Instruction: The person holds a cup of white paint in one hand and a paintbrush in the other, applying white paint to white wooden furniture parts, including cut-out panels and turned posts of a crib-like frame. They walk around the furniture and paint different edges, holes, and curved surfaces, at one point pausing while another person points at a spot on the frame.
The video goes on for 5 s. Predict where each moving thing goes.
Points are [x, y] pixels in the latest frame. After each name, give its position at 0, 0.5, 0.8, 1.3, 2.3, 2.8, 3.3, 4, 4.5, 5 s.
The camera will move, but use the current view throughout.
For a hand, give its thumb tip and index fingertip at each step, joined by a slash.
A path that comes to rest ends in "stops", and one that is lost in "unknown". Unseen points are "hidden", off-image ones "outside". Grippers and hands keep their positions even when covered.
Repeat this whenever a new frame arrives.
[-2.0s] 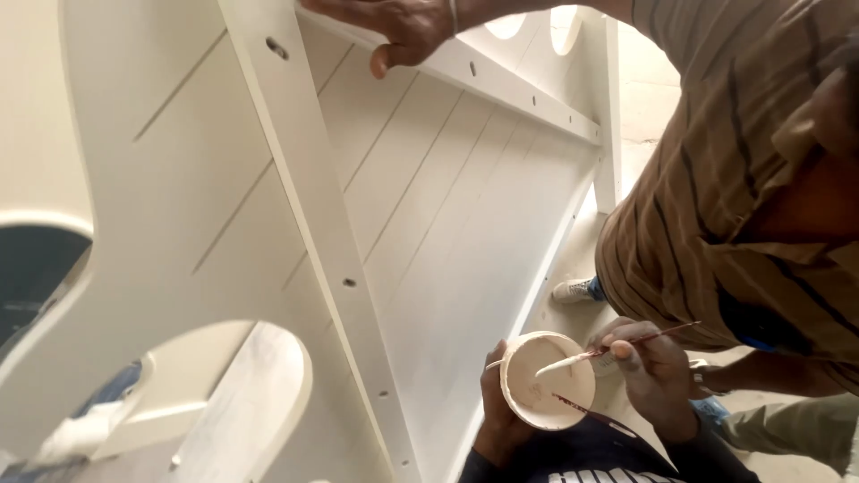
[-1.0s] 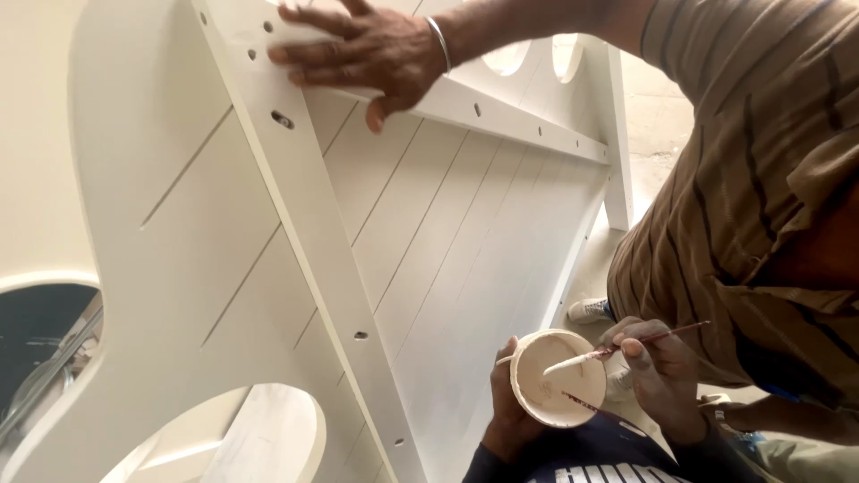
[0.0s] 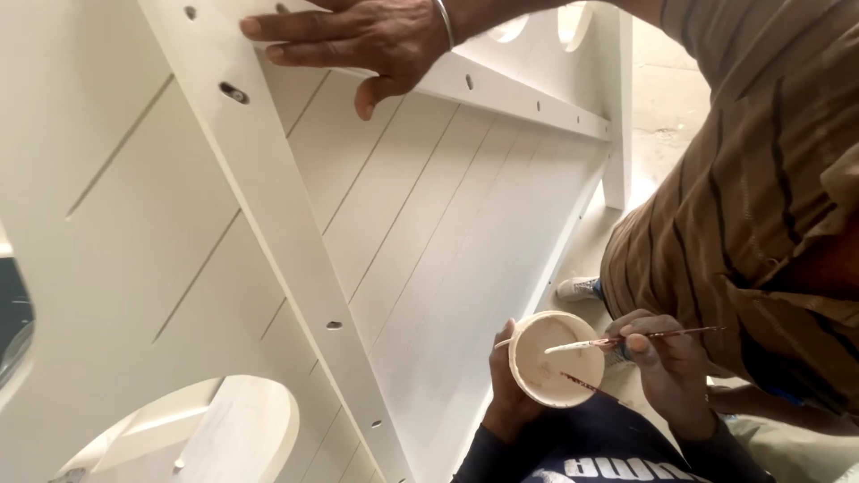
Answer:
white paint cup: [556, 358] [549, 326] [539, 307] [537, 296] [538, 286] [539, 283] [539, 284] [532, 288] [533, 293] [540, 299]
thin red-handled paintbrush: [627, 338] [620, 312] [598, 302] [608, 298] [620, 295] [615, 296] [615, 264] [559, 198] [546, 190] [527, 173]
left hand: [507, 322]/[557, 320] [506, 293]/[552, 291] [502, 271]/[547, 274] [501, 266]/[544, 268] [494, 259]/[537, 257] [496, 254]/[539, 250] [499, 255]/[539, 252] [492, 260]/[534, 257] [494, 262]/[538, 254] [488, 258]/[538, 247]
right hand: [635, 341]/[626, 335] [604, 319]/[612, 310] [592, 302]/[587, 292] [604, 301]/[594, 293] [603, 300]/[606, 291] [597, 301]/[601, 290] [593, 264]/[605, 259] [539, 187]/[552, 190] [525, 176]/[538, 179] [492, 270]/[489, 246]

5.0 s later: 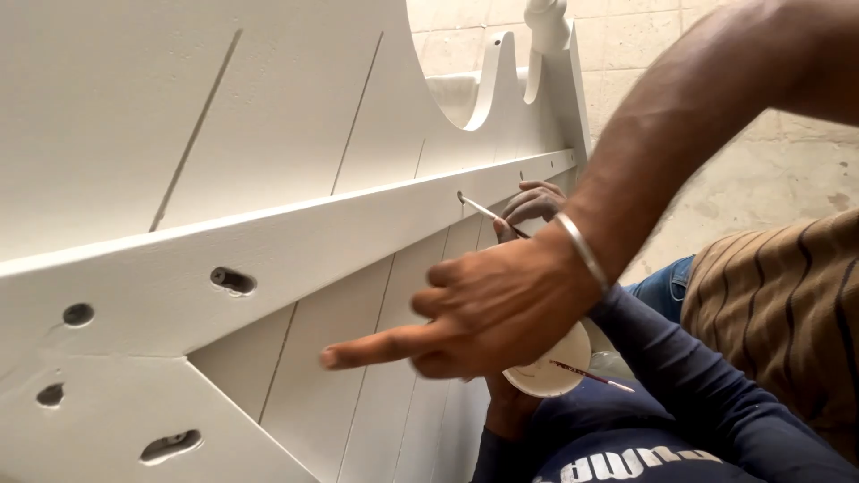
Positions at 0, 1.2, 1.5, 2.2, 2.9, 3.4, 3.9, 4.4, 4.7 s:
white paint cup: [548, 368] [560, 333] [567, 337] [568, 373] [567, 346] [569, 329] [568, 326] [580, 330] [625, 309]
thin red-handled paintbrush: [494, 217] [637, 258] [647, 282] [666, 370] [660, 331] [657, 312] [646, 314] [665, 314] [721, 292]
left hand: [480, 327]/[533, 307] [510, 312]/[547, 300] [511, 315]/[555, 302] [527, 345]/[569, 341] [513, 317]/[563, 307] [517, 299]/[567, 290] [520, 294]/[573, 286] [533, 298]/[583, 294] [563, 281]/[607, 278]
right hand: [475, 330]/[468, 303] [583, 236]/[590, 227] [616, 265]/[617, 261] [647, 369]/[641, 358] [635, 336]/[626, 326] [635, 311]/[626, 302] [618, 317]/[617, 307] [639, 321]/[638, 313] [690, 291]/[687, 286]

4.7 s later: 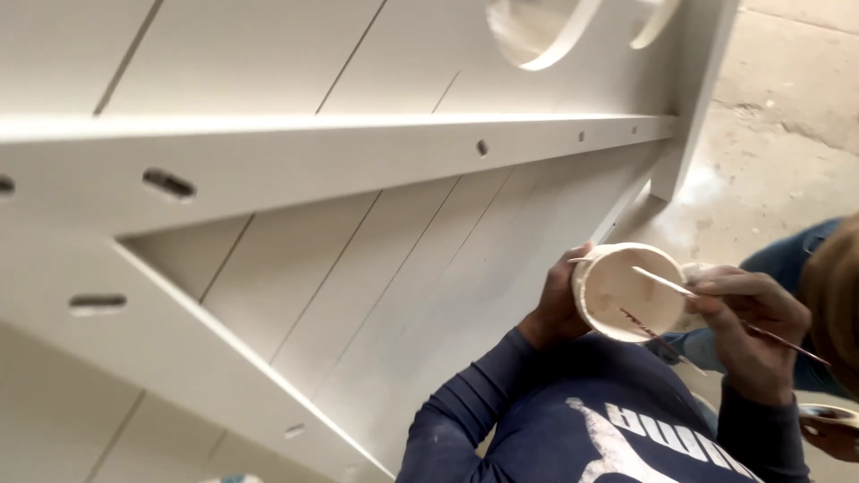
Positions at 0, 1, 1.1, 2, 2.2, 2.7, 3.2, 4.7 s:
white paint cup: [631, 293] [666, 179] [666, 180] [680, 165] [693, 153] [709, 127] [684, 114] [646, 117]
thin red-handled paintbrush: [729, 315] [780, 118] [797, 104] outside outside [756, 43] outside [656, 36]
left hand: [584, 242]/[630, 256] [605, 162]/[629, 164] [604, 156]/[634, 155] [615, 169]/[641, 136] [618, 174]/[635, 134] [634, 167]/[643, 114] [615, 160]/[621, 114] [604, 175]/[600, 135]
right hand: [698, 302]/[698, 295] [788, 109]/[767, 109] [804, 89]/[780, 97] [770, 3]/[759, 14] [786, 42]/[764, 25] [771, 66]/[741, 64] [737, 23]/[722, 17] [667, 46]/[671, 40]

